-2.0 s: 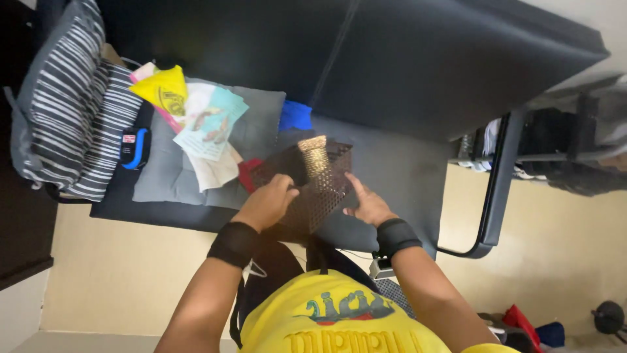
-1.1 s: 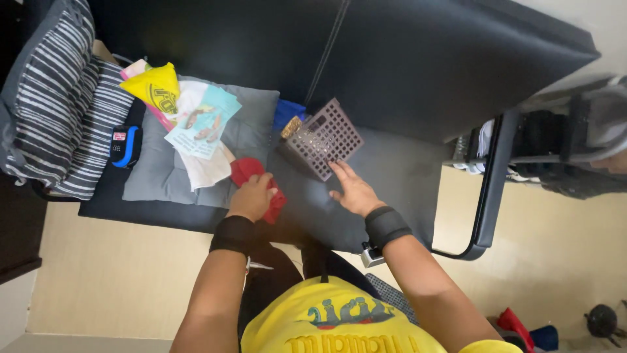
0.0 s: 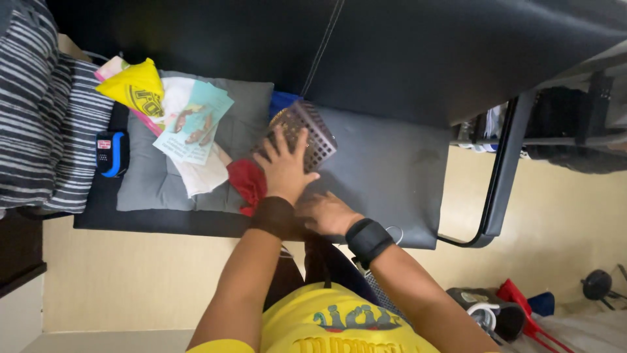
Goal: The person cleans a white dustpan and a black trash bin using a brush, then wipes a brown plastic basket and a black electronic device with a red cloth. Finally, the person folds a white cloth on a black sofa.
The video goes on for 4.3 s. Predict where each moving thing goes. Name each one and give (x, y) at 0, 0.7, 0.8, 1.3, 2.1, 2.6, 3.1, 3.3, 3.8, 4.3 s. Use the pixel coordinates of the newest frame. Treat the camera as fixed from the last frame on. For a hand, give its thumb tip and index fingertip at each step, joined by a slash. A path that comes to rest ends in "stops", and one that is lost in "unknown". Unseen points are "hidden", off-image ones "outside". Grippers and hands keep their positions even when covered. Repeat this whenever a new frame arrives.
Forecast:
brown plastic basket with attached woven holder: (299, 140) (232, 164) (234, 165) (322, 170) (329, 159) (330, 156) (333, 152) (338, 150) (332, 138) (323, 153)
red cloth: (248, 183) (248, 183) (248, 183) (248, 183) (248, 183) (248, 183) (248, 183) (248, 183) (243, 177) (239, 207)
keys with white tag: hidden hidden hidden (286, 163) (281, 160) (279, 154) (279, 151) (269, 137) (193, 118) (193, 118)
left hand: (317, 177)/(304, 129) (221, 193)/(171, 181) (215, 197)/(173, 191) (302, 214)/(314, 184) (348, 226)/(344, 221) (277, 155)/(268, 154) (276, 150)/(273, 151) (271, 143)/(266, 144) (250, 203)/(243, 174) (250, 219)/(240, 216)
right hand: (310, 225)/(297, 211) (357, 219)/(352, 210) (358, 220)/(354, 211) (354, 201)/(358, 171) (346, 175)/(378, 155) (359, 173)/(384, 152) (369, 177)/(391, 153) (371, 173)/(394, 159) (335, 208)/(344, 159) (319, 203)/(320, 193)

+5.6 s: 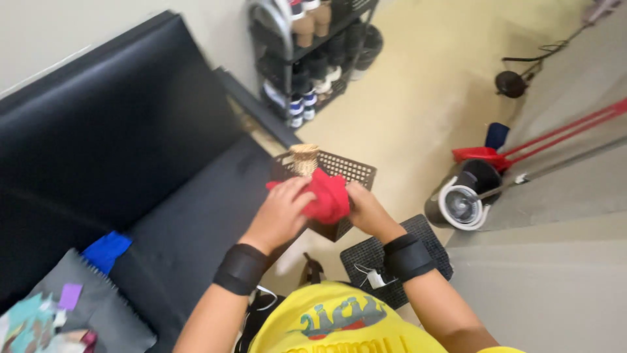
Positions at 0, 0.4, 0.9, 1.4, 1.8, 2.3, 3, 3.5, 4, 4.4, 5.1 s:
brown plastic basket with attached woven holder: (325, 188) (394, 189) (503, 214) (620, 273) outside (622, 292) (455, 171) (361, 138) (311, 141) (304, 137) (293, 121)
red cloth: (321, 196) (406, 217) (477, 244) (559, 285) (582, 312) (569, 303) (452, 206) (333, 136) (317, 124) (277, 127) (266, 125)
left hand: (303, 214)/(312, 193) (401, 212)/(420, 195) (492, 248)/(507, 255) (581, 301)/(595, 316) (607, 331)/(623, 346) (592, 319)/(607, 335) (460, 204)/(480, 201) (328, 139)/(334, 126) (330, 142)/(331, 116) (291, 144)/(288, 120) (257, 139)/(272, 128)
right hand: (339, 208)/(341, 193) (430, 229)/(427, 199) (491, 275)/(509, 260) outside outside outside (488, 222)/(485, 192) (369, 164)/(374, 148) (338, 134)/(342, 121) (336, 130)/(343, 125) (333, 124)/(340, 123)

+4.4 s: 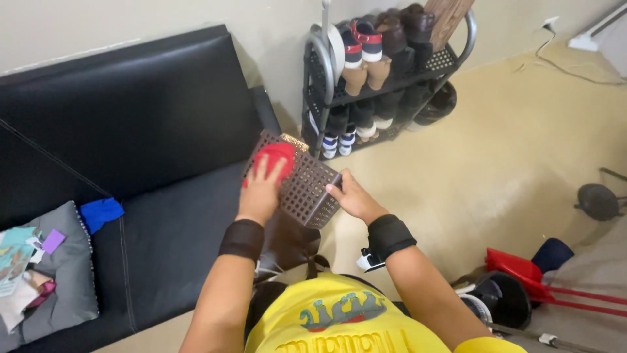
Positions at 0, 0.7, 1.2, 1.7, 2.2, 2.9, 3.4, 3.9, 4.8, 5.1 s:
brown plastic basket with attached woven holder: (297, 180) (294, 160) (294, 165) (261, 148) (266, 155) (264, 159) (239, 157) (224, 162) (202, 170) (195, 175)
red cloth: (273, 162) (263, 156) (262, 125) (279, 173) (229, 132) (239, 139) (239, 195) (227, 192) (165, 193) (199, 181)
left hand: (278, 183)/(284, 160) (248, 167)/(266, 162) (241, 129)/(250, 113) (264, 197)/(284, 177) (223, 154)/(222, 130) (235, 161)/(236, 138) (235, 212)/(237, 204) (229, 215)/(241, 198) (181, 215)/(184, 194) (221, 197)/(220, 178)
right hand: (328, 186)/(338, 183) (329, 178)/(338, 179) (320, 174)/(327, 165) (305, 177)/(302, 146) (296, 175)/(295, 141) (284, 186)/(291, 151) (277, 180)/(271, 138) (265, 173)/(260, 139) (239, 163)/(221, 137) (237, 168)/(217, 142)

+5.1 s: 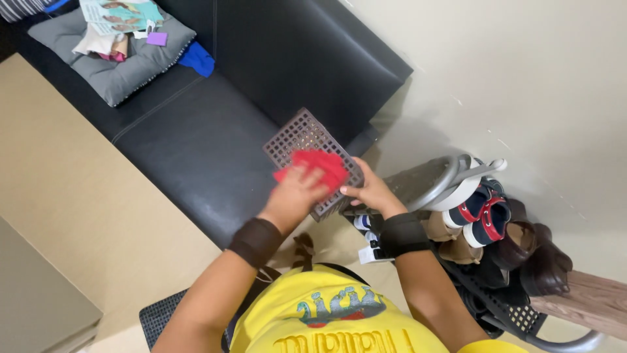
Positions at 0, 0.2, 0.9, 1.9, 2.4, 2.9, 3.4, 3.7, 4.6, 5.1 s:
brown plastic basket with attached woven holder: (313, 160) (312, 162) (324, 179) (318, 168) (298, 147) (299, 148) (310, 176) (308, 166) (335, 152) (323, 133)
red cloth: (315, 170) (325, 173) (280, 172) (289, 148) (320, 174) (270, 170) (301, 148) (299, 156) (311, 121) (348, 153)
left hand: (314, 196)/(329, 184) (318, 198)/(333, 183) (286, 163)/(269, 160) (311, 177)/(288, 139) (309, 195)/(322, 185) (255, 182)/(260, 171) (288, 173)/(297, 143) (284, 171)/(295, 151) (297, 147)/(303, 122) (340, 183)/(340, 157)
right hand: (343, 189)/(350, 157) (347, 195)/(352, 163) (354, 201)/(355, 168) (341, 197)/(347, 168) (335, 197)/(333, 193) (320, 181)/(322, 176) (318, 164)/(315, 151) (318, 175)/(314, 166) (354, 162)/(356, 153) (351, 169)/(362, 134)

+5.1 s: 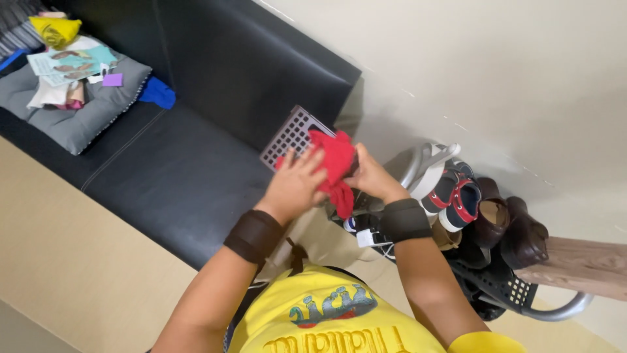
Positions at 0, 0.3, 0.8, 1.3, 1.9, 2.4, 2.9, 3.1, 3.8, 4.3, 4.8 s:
brown plastic basket with attached woven holder: (304, 150) (315, 156) (313, 150) (319, 147) (311, 145) (308, 145) (316, 156) (303, 150) (299, 158) (307, 187) (297, 182)
red cloth: (331, 167) (294, 136) (335, 180) (275, 148) (335, 165) (330, 174) (285, 150) (321, 167) (259, 168) (284, 176) (304, 174)
left hand: (327, 197)/(324, 171) (309, 161)/(291, 139) (318, 205)/(337, 193) (265, 171)/(270, 150) (330, 205)/(343, 172) (313, 205)/(328, 193) (299, 179)/(284, 157) (329, 205)/(322, 176) (252, 191)/(253, 176) (306, 211)/(288, 181) (310, 205)/(299, 184)
right hand: (336, 182)/(343, 145) (335, 182)/(346, 154) (343, 169)/(358, 154) (342, 177)/(353, 148) (340, 180)/(351, 145) (337, 170)/(349, 150) (331, 183)/(345, 156) (333, 180)/(343, 156) (334, 191)/(336, 180) (340, 177)/(334, 177) (346, 169)/(333, 174)

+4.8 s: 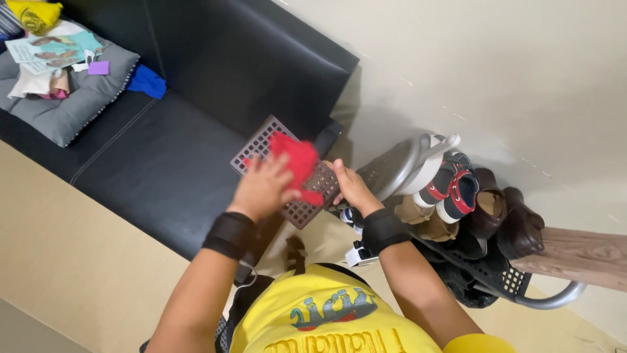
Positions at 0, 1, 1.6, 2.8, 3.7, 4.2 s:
brown plastic basket with attached woven holder: (288, 174) (279, 166) (309, 181) (308, 181) (309, 191) (305, 190)
red cloth: (295, 165) (260, 177) (226, 151) (307, 175) (295, 161) (244, 208)
left hand: (301, 196)/(290, 175) (257, 207)/(260, 188) (229, 179)/(228, 149) (299, 209)/(301, 188) (303, 193)/(295, 181) (254, 210)/(242, 210)
right hand: (337, 160)/(325, 165) (323, 195)/(319, 174) (326, 160)/(327, 167) (364, 169)/(359, 172) (365, 174)/(360, 179) (365, 169)/(362, 173)

